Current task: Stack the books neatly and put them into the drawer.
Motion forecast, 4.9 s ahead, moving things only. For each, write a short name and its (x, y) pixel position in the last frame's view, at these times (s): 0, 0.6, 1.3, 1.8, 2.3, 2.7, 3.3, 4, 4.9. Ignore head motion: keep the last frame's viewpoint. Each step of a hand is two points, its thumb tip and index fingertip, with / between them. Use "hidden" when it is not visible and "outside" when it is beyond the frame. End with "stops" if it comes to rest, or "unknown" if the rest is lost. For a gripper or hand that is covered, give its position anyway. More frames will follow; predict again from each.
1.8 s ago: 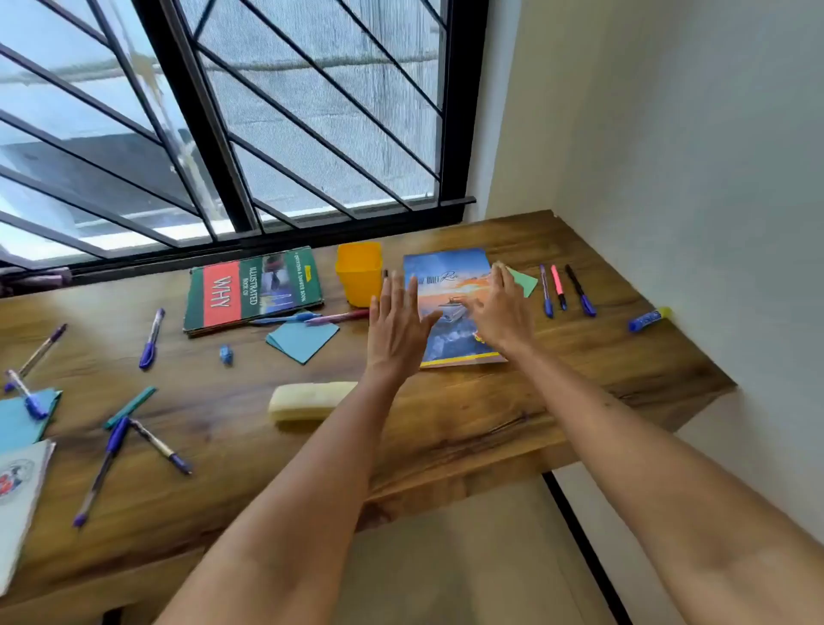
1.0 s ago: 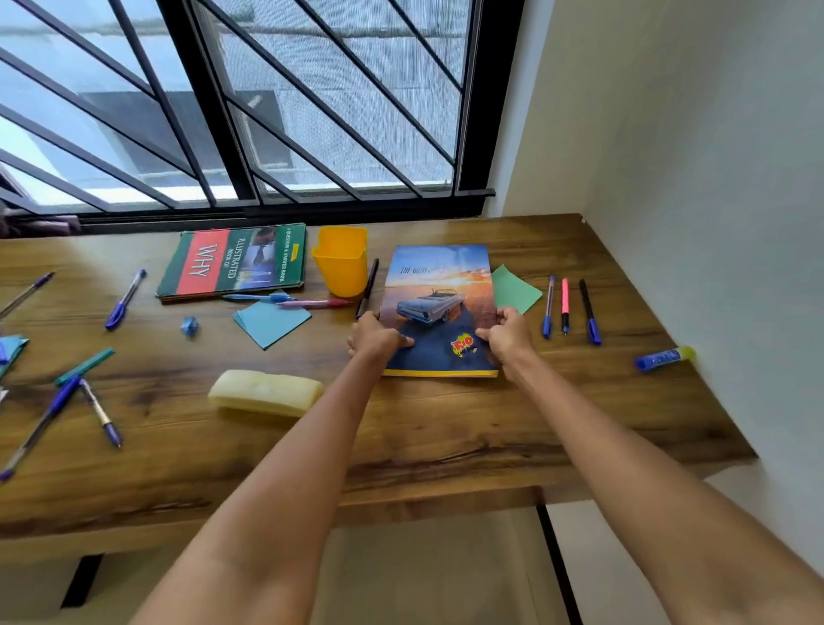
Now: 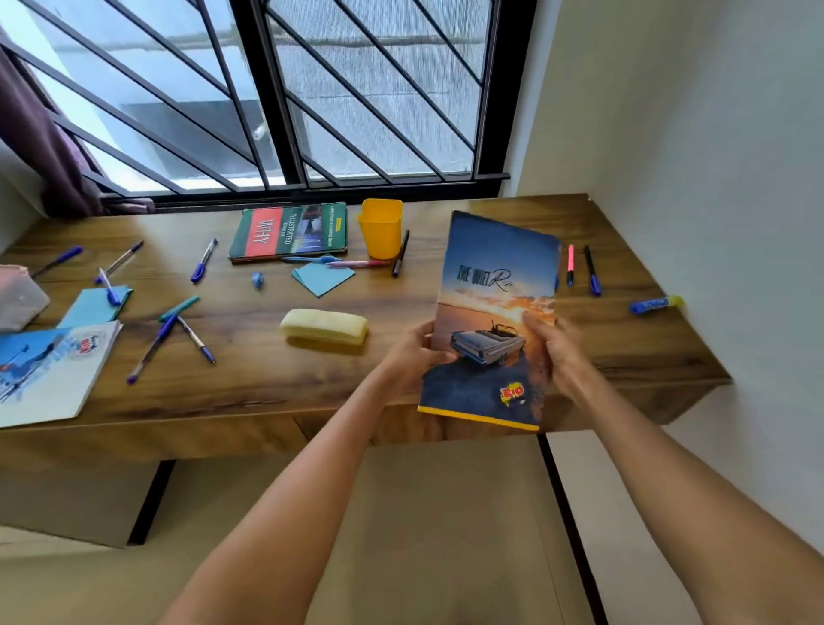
notebook with car and sunset cover: (492, 322) (475, 355) (466, 322) (465, 312) stops
blue and white Alpine notebook: (39, 374) (39, 374) (39, 374) (39, 374) (39, 374) (39, 374) outside outside (349, 256)
left hand: (453, 357)/(451, 328) (430, 347)/(432, 353) (430, 335)/(425, 332) (381, 279)/(366, 277) (260, 241)/(248, 241) (168, 273)/(160, 272) (85, 350)/(60, 355) (29, 350)/(7, 357) (327, 294)/(307, 281)
right hand: (520, 315)/(527, 314) (506, 336)/(503, 337) (489, 312)/(502, 301) (414, 270)/(424, 260) (297, 234)/(315, 226) (188, 273)/(200, 275) (84, 333)/(106, 323) (83, 311)/(82, 302) (420, 265)/(418, 260)

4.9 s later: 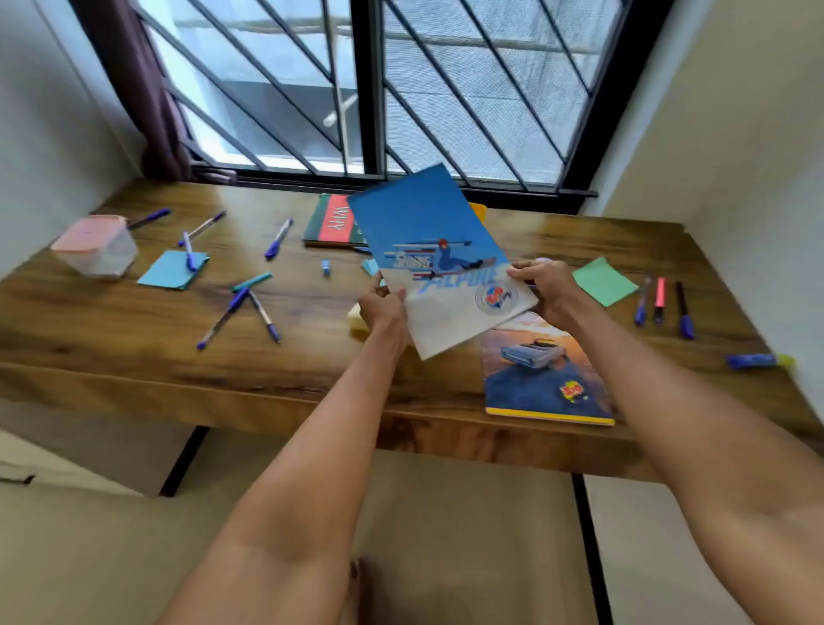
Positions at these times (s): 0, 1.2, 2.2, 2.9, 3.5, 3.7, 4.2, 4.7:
blue and white Alpine notebook: (438, 258) (546, 344) (556, 335) stops
green and red WHY book: (337, 222) (337, 222) (337, 222) (366, 216) (364, 208) (362, 180) (460, 194) (564, 309)
left hand: (407, 292)/(388, 276) (492, 347)/(493, 342) (478, 304)/(465, 297) (338, 222)/(321, 217) (330, 207)/(322, 217) (331, 197)/(325, 207) (419, 223)/(403, 232) (504, 316)/(499, 318)
right hand: (510, 278)/(510, 273) (603, 353)/(602, 354) (568, 304)/(578, 306) (392, 220)/(409, 224) (411, 198)/(425, 214) (409, 154)/(431, 171) (506, 195)/(523, 229) (620, 285)/(612, 315)

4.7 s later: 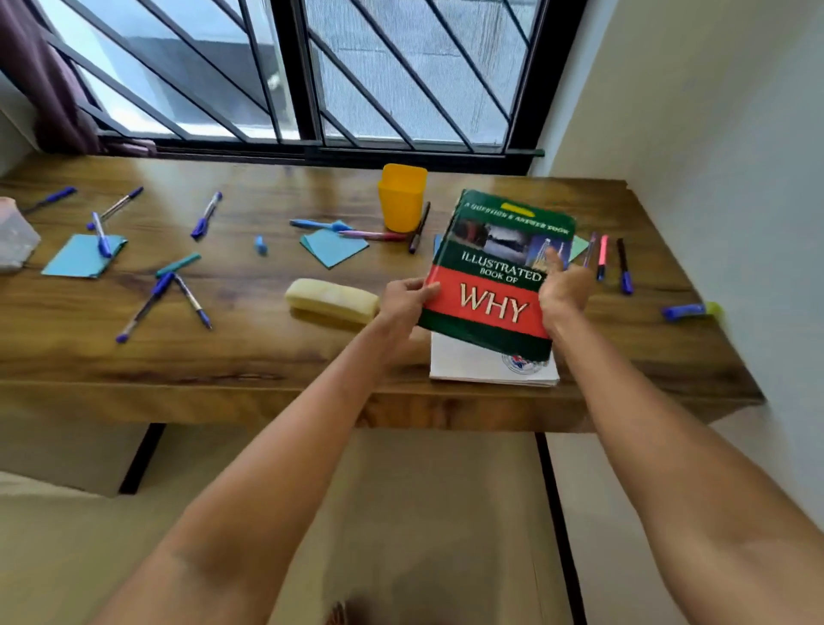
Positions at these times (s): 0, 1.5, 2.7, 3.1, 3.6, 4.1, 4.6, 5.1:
green and red WHY book: (500, 273) (498, 312) stops
wooden desk drawer: (515, 412) (515, 412) (515, 412) (515, 412) (510, 412) (506, 450) (515, 502) outside
left hand: (440, 285)/(437, 286) (433, 338)/(448, 348) (437, 402)/(429, 414) (412, 406)/(421, 415) (460, 403)/(397, 416) (468, 451)/(391, 428) (440, 492)/(445, 468) outside/(444, 621)
right hand: (552, 245)/(546, 275) (536, 293)/(533, 294) (559, 412)/(539, 426) (580, 433)/(544, 431) (571, 417)/(527, 413) (595, 462)/(595, 479) (540, 491)/(534, 463) outside/(561, 624)

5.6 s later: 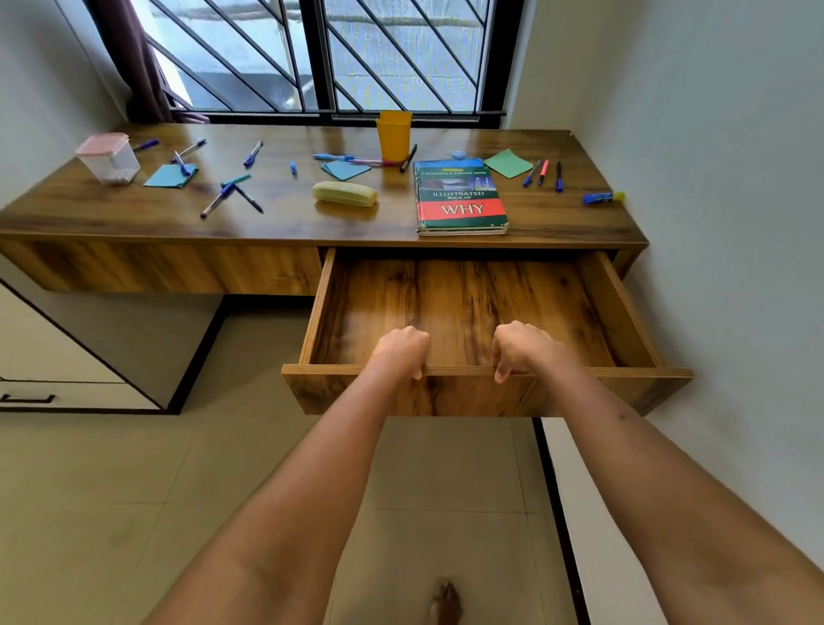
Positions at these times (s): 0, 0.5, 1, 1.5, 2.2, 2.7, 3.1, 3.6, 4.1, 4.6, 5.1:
blue and white Alpine notebook: (449, 164) (449, 164) (449, 160) (450, 160) (434, 238) (406, 253) (386, 265) (379, 261) (378, 262) (379, 263) hidden
green and red WHY book: (458, 197) (458, 197) (459, 201) (453, 205) (437, 284) (406, 308) (393, 335) (389, 340) (384, 334) (362, 286) (362, 286)
wooden desk drawer: (479, 393) (479, 395) (479, 395) (479, 395) (479, 395) (479, 395) (479, 395) (479, 395) (479, 395) (479, 395) (473, 338)
left hand: (417, 367)/(417, 357) (453, 232)/(439, 220) (442, 207)/(419, 211) (430, 202)/(425, 210) (398, 282)/(399, 292) (361, 315)/(358, 323) (352, 340)/(347, 337) (347, 327)/(345, 328) (405, 357)/(393, 360) (395, 371)/(399, 355) (400, 293)/(419, 248)
right hand: (497, 379)/(497, 363) (473, 221)/(494, 212) (476, 194)/(487, 202) (469, 188)/(482, 194) (453, 269)/(458, 278) (430, 309)/(431, 308) (411, 329)/(420, 330) (400, 326)/(418, 326) (405, 327)/(425, 333) (448, 387)/(437, 315) (463, 329)/(473, 247)

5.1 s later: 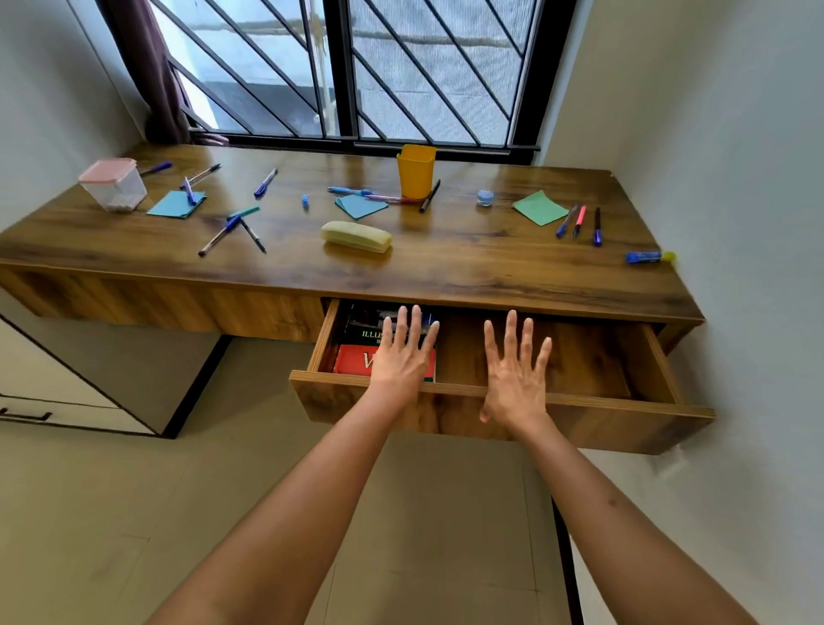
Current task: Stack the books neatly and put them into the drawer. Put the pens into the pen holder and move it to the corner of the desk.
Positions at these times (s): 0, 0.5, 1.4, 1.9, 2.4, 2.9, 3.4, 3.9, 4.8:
wooden desk drawer: (489, 415) (489, 356) (507, 334) (496, 333) (496, 333) hidden hidden hidden hidden
yellow pen holder: (416, 173) (416, 173) (416, 173) (416, 173) (416, 173) (410, 169) (329, 186) (308, 194) (309, 193)
light blue pen: (349, 191) (349, 191) (349, 191) (349, 191) (349, 191) (349, 191) (349, 191) (349, 191) (333, 179)
pink pen: (391, 198) (391, 198) (391, 198) (391, 198) (391, 198) (391, 198) (391, 198) (391, 198) (379, 187)
left hand: (407, 366)/(432, 315) (422, 311)/(438, 274) (420, 298)/(428, 281) (387, 199)/(378, 181) (389, 166)/(381, 139) (396, 145)/(392, 144) (313, 148)/(314, 159) (291, 164)/(292, 170) (357, 179)/(363, 174)
right hand: (478, 413)/(496, 320) (486, 346)/(487, 281) (476, 325)/(484, 292) (413, 204)/(435, 200) (400, 175)/(428, 129) (405, 178)/(416, 134) (325, 190)/(328, 144) (304, 203)/(306, 154) (383, 192)/(384, 187)

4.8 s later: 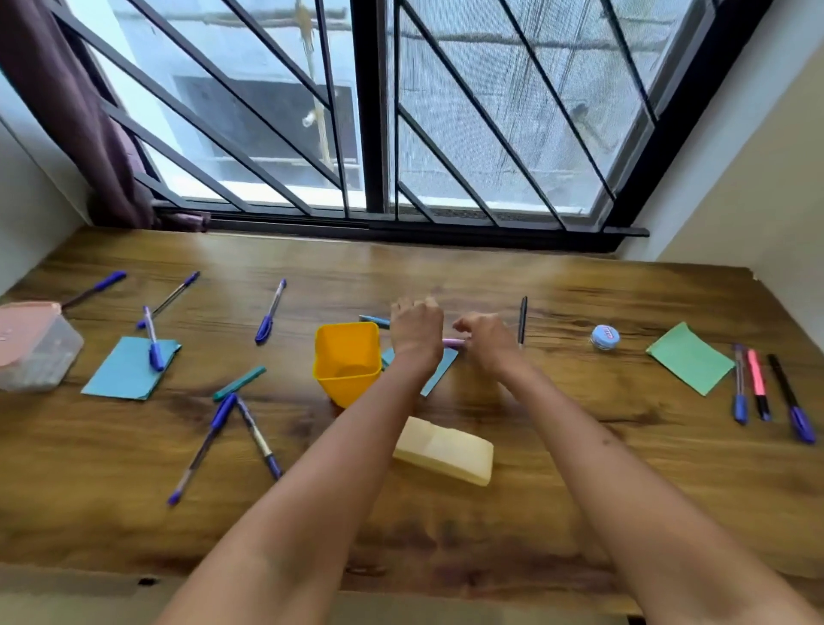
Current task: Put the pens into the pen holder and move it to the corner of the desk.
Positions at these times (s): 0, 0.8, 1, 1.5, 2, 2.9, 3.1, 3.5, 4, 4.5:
light blue pen: (381, 322) (370, 311) (367, 307) (336, 358) hidden hidden (328, 354) stops
pink pen: (457, 343) (446, 293) (404, 272) (358, 342) (353, 351) stops
ballpoint pen with blue cap: (203, 448) (203, 448) (203, 448) (203, 448) (214, 407) (235, 322) (261, 263) (330, 327) (361, 339) (361, 339)
cream and dark blue pen: (259, 439) (259, 439) (259, 439) (259, 439) (259, 439) (257, 357) (313, 286) (356, 344) (373, 340) (373, 340)
left hand: (420, 325)/(426, 312) (406, 256)/(414, 244) (373, 239)/(373, 224) (339, 329)/(322, 318) (248, 349)/(245, 346) (236, 330)/(232, 317) (265, 278)/(255, 262) (327, 330)/(324, 314) (218, 309)/(222, 302) (267, 317)/(250, 310)
right hand: (458, 337)/(454, 324) (447, 291)/(459, 244) (414, 272)/(429, 220) (358, 322)/(355, 299) (262, 347)/(267, 347) (236, 347)/(246, 367) (287, 285)/(312, 268) (340, 323)/(348, 332) (249, 335)/(237, 342) (256, 367)/(248, 354)

